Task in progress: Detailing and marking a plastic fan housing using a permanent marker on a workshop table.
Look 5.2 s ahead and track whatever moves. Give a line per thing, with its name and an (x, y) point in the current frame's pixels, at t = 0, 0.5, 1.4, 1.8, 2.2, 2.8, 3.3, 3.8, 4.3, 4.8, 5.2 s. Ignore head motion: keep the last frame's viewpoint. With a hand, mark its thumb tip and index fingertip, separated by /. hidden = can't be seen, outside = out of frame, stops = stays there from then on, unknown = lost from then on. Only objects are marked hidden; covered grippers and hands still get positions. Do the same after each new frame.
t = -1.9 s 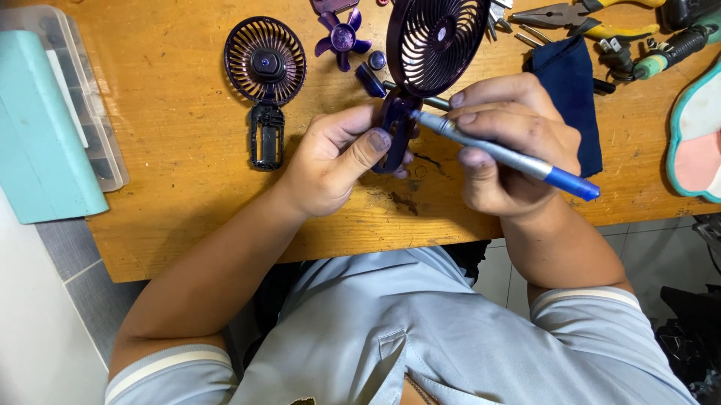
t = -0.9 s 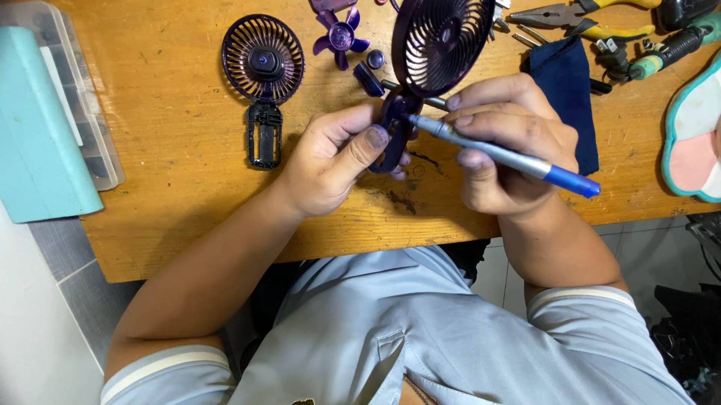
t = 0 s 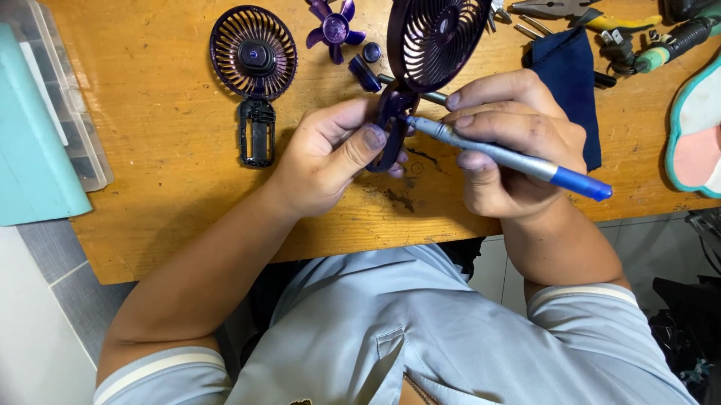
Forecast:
purple fan housing with round grille and handle: (420, 66) (417, 51) (437, 50) stops
silver and blue permanent marker: (510, 158) (522, 143) (511, 139) (515, 136) (515, 137) (520, 137) (523, 135) (516, 142) (516, 138) (514, 136) (509, 144)
left hand: (381, 136)/(407, 123) (389, 134)/(391, 114) (393, 138)/(390, 129) (395, 139)/(391, 130) (395, 140)/(392, 129) (395, 141)/(393, 128) (394, 138)/(395, 131) (392, 136)/(393, 127) (393, 142)/(389, 129) stops
right hand: (466, 151)/(459, 128) (488, 143)/(484, 115) (475, 135)/(473, 106) (479, 134)/(475, 104) (478, 132)/(475, 104) (485, 132)/(477, 103) (488, 128)/(480, 100) (472, 134)/(470, 111) (473, 130)/(470, 107) (471, 130)/(469, 104) (467, 143)/(459, 117)

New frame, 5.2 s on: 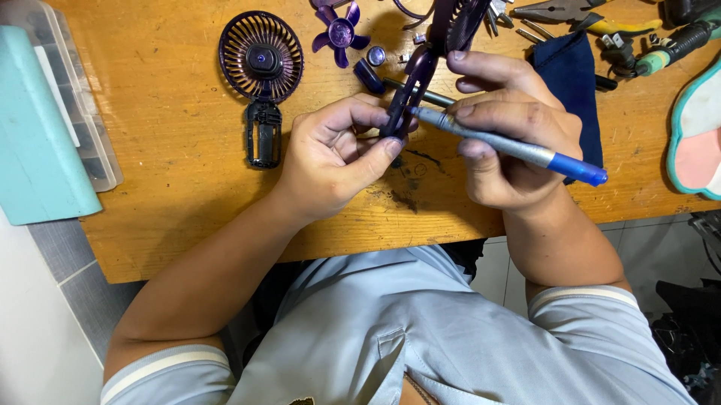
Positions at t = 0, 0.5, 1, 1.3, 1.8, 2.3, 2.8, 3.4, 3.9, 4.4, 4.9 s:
right hand: (469, 144)/(461, 119) (470, 138)/(464, 108) (471, 140)/(466, 112) (472, 137)/(467, 112) (473, 141)/(467, 112) (473, 143)/(468, 114) (486, 141)/(480, 111) (476, 149)/(470, 120) stops

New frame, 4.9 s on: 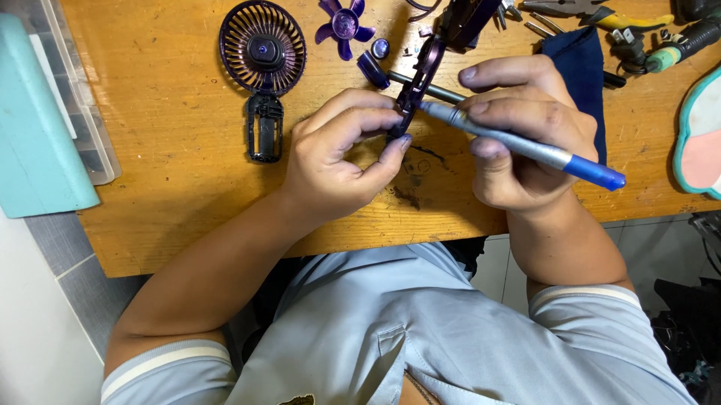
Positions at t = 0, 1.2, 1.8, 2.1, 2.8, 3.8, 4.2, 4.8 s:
silver and blue permanent marker: (523, 145) (512, 153) (520, 158) (521, 158) (527, 151) (517, 156) (518, 153) (508, 162)
right hand: (481, 142)/(475, 115) (472, 149)/(467, 124) (478, 149)/(473, 127) (480, 145)/(475, 127) (489, 138)/(483, 116) (475, 144)/(473, 120) (479, 143)/(474, 118) (470, 155)/(467, 128)

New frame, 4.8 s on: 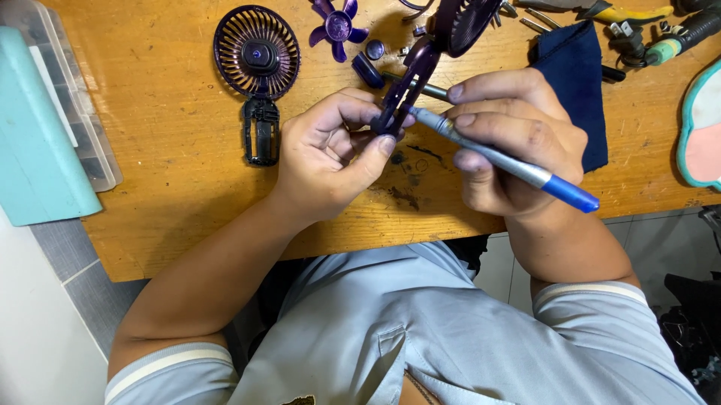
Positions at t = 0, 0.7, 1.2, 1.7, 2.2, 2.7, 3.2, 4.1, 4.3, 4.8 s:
purple fan housing with round grille and handle: (436, 48) (443, 34) (444, 30) (431, 28) (437, 27) (437, 27) (432, 26) (441, 38) stops
silver and blue permanent marker: (504, 160) (495, 160) (494, 160) (493, 158) (498, 153) (502, 141) (509, 140) stops
left hand: (392, 143)/(388, 126) (390, 134)/(389, 115) (391, 133)/(390, 114) (395, 131)/(392, 111) (395, 133)/(391, 111) (395, 132)/(394, 110) (390, 133)/(388, 117) (396, 140)/(391, 124) (396, 138)/(393, 122) (398, 139)/(394, 119)
right hand: (464, 154)/(462, 126) (446, 152)/(444, 129) (446, 148)/(445, 129) (445, 147)/(444, 128) (448, 142)/(446, 123) (460, 129)/(455, 112) (466, 128)/(463, 105) (469, 131)/(465, 107) (467, 135)/(463, 112) (468, 129)/(464, 108)

